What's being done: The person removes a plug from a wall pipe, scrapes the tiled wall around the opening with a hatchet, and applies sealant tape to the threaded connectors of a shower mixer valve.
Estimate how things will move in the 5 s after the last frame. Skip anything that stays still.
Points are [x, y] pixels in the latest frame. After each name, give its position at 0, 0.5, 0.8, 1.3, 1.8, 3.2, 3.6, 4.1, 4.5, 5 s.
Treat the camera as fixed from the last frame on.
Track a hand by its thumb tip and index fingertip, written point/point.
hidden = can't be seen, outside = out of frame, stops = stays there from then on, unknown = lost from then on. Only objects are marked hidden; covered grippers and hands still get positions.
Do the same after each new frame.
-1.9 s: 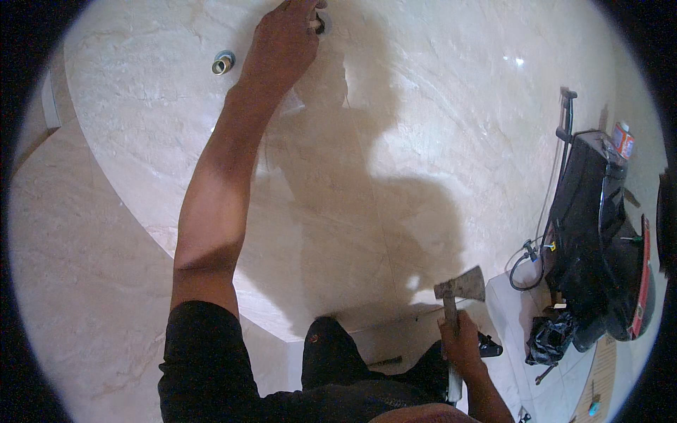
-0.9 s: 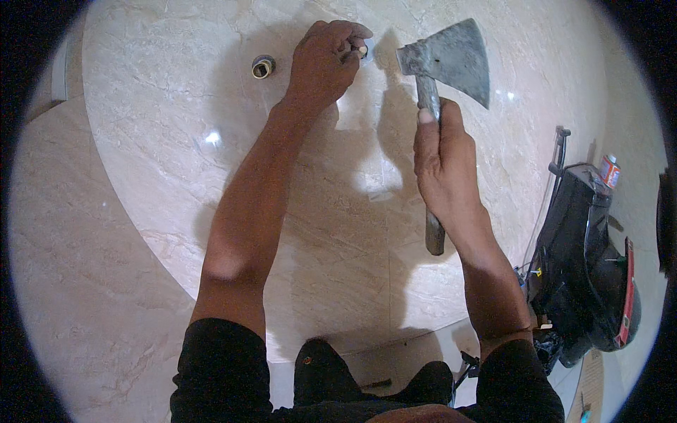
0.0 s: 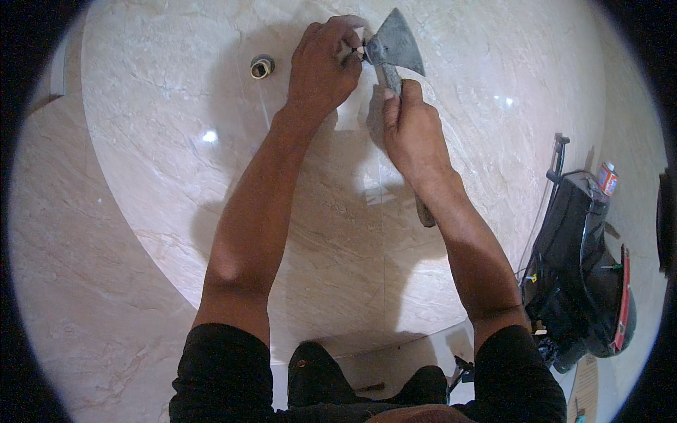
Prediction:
hatchet with wooden handle: [396, 87] [392, 82] [401, 82] [389, 75] [402, 71] [442, 153] [404, 81] [409, 75] [415, 79] [421, 84]
left hand: [356, 55]/[361, 26] [349, 54]/[357, 17] [343, 54]/[349, 11] [336, 51]/[345, 6] [339, 50]/[345, 7] [349, 54]/[351, 49] [340, 49]/[339, 38] [337, 49]/[341, 33] [347, 50]/[348, 47] [352, 49]/[351, 44]
right hand: [390, 92]/[401, 92] [387, 92]/[403, 90] [391, 91]/[406, 91] [387, 88]/[401, 87] [397, 83]/[413, 81] [432, 166]/[439, 159] [400, 94]/[416, 93] [401, 83]/[419, 86] [404, 88]/[421, 92] [413, 93]/[425, 99]

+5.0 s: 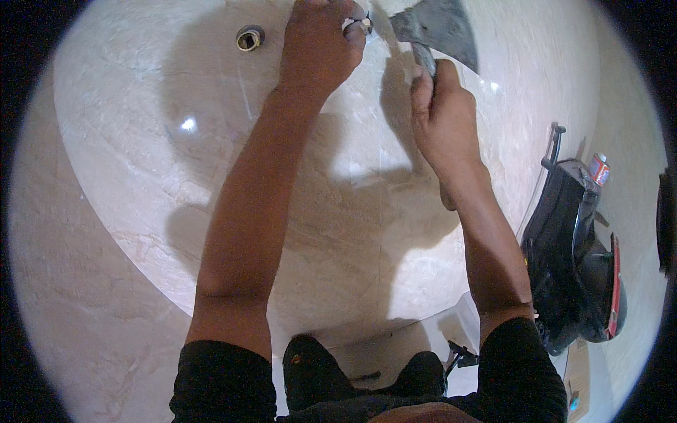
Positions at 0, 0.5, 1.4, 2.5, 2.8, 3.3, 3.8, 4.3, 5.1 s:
hatchet with wooden handle: [427, 66] [498, 233] [461, 407] [466, 401] [464, 402] [454, 390] [455, 387] [453, 384] [450, 372]
small beige pipe plug: [365, 23] [363, 21] [319, 257] [375, 141] [380, 132] [378, 78] [359, 21] [353, 24] [355, 26]
left hand: [354, 24]/[354, 19] [361, 20]/[358, 12] [321, 256]/[322, 253] [356, 137]/[365, 129] [367, 130]/[371, 118] [370, 79]/[364, 67] [349, 20]/[354, 8] [341, 28]/[351, 14] [354, 32]/[350, 23]
right hand: [419, 74]/[430, 82] [489, 234]/[484, 237] [449, 411]/[450, 416] [457, 402]/[455, 408] [456, 405]/[457, 410] [446, 397]/[451, 400] [444, 398]/[447, 399] [445, 393]/[449, 390] [441, 382]/[448, 382]

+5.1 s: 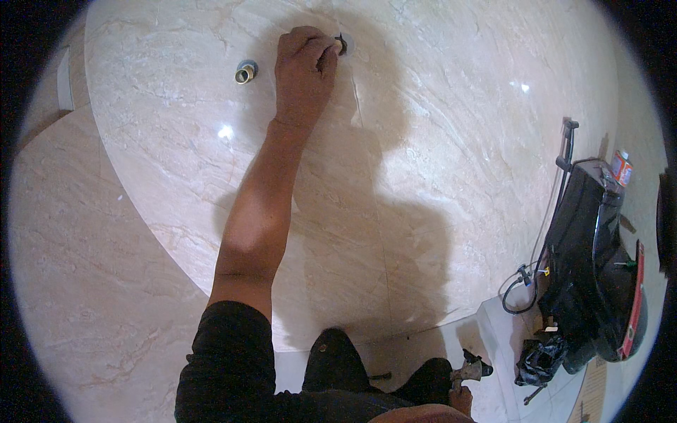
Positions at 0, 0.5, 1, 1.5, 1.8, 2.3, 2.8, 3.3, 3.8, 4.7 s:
hatchet with wooden handle: [460, 381] [456, 330] [410, 105] [375, 70] [377, 67] [381, 68] [372, 70] [371, 66] [374, 63] [380, 65]
left hand: [336, 51]/[332, 43] [340, 49]/[334, 39] [343, 48]/[332, 40] [334, 46]/[329, 37] [326, 53]/[324, 41] [323, 57]/[327, 41] [323, 55]/[322, 37] [323, 58]/[319, 35] [317, 55]/[312, 33] [319, 56]/[313, 35]
right hand: [449, 390]/[457, 391] [451, 338]/[457, 331] [410, 130]/[417, 101] [378, 83]/[382, 61] [378, 79]/[383, 58] [376, 79]/[384, 61] [371, 83]/[378, 63] [371, 82]/[378, 60] [374, 80]/[380, 63] [379, 82]/[386, 65]

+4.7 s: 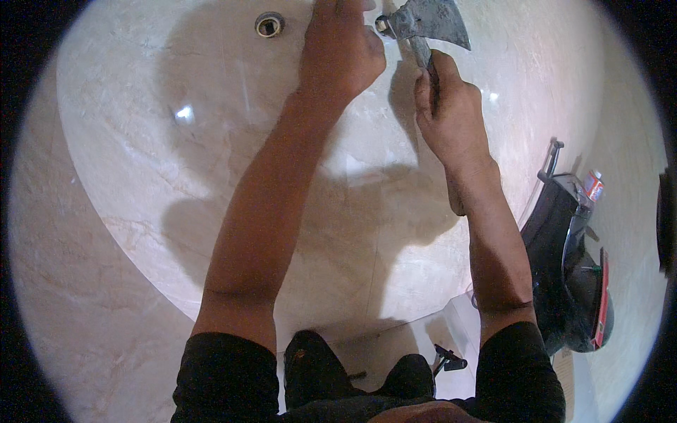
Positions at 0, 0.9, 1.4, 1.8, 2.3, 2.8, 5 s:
hatchet with wooden handle: [424, 59] [424, 67] [422, 64] [426, 61] [426, 62] [469, 106] hidden
left hand: [362, 31]/[368, 5] [366, 24]/[370, 17] [363, 25]/[366, 16] [361, 26]/[368, 6] [360, 26]/[366, 8] [374, 27]/[375, 21] [347, 284]/[344, 275]
right hand: [421, 75]/[428, 60] [421, 82]/[428, 62] [420, 77]/[427, 57] [421, 74]/[429, 57] [420, 69]/[427, 59] [461, 115]/[465, 102] outside

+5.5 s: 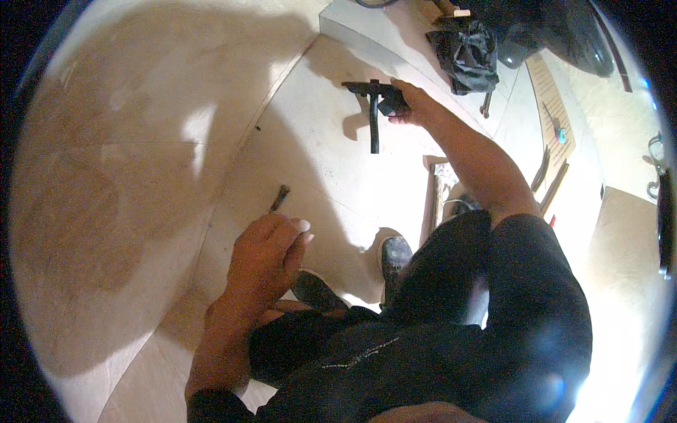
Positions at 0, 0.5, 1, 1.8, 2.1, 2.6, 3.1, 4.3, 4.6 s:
left hand: [301, 239]/[301, 226] [293, 202]/[296, 200] unknown
right hand: [395, 78]/[390, 93] [424, 92]/[416, 101] unknown

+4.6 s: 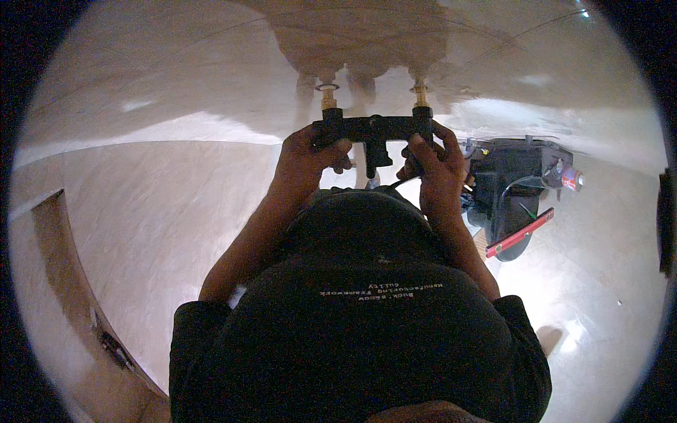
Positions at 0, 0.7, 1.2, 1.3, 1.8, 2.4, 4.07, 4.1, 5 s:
left hand: [347, 144]/[344, 142] [347, 140]/[345, 138] [347, 140]/[345, 135] [347, 141]/[345, 137] [344, 134]/[342, 140] [342, 121]/[346, 128] [323, 102]/[337, 106] [322, 101]/[337, 104] [331, 101]/[342, 106]

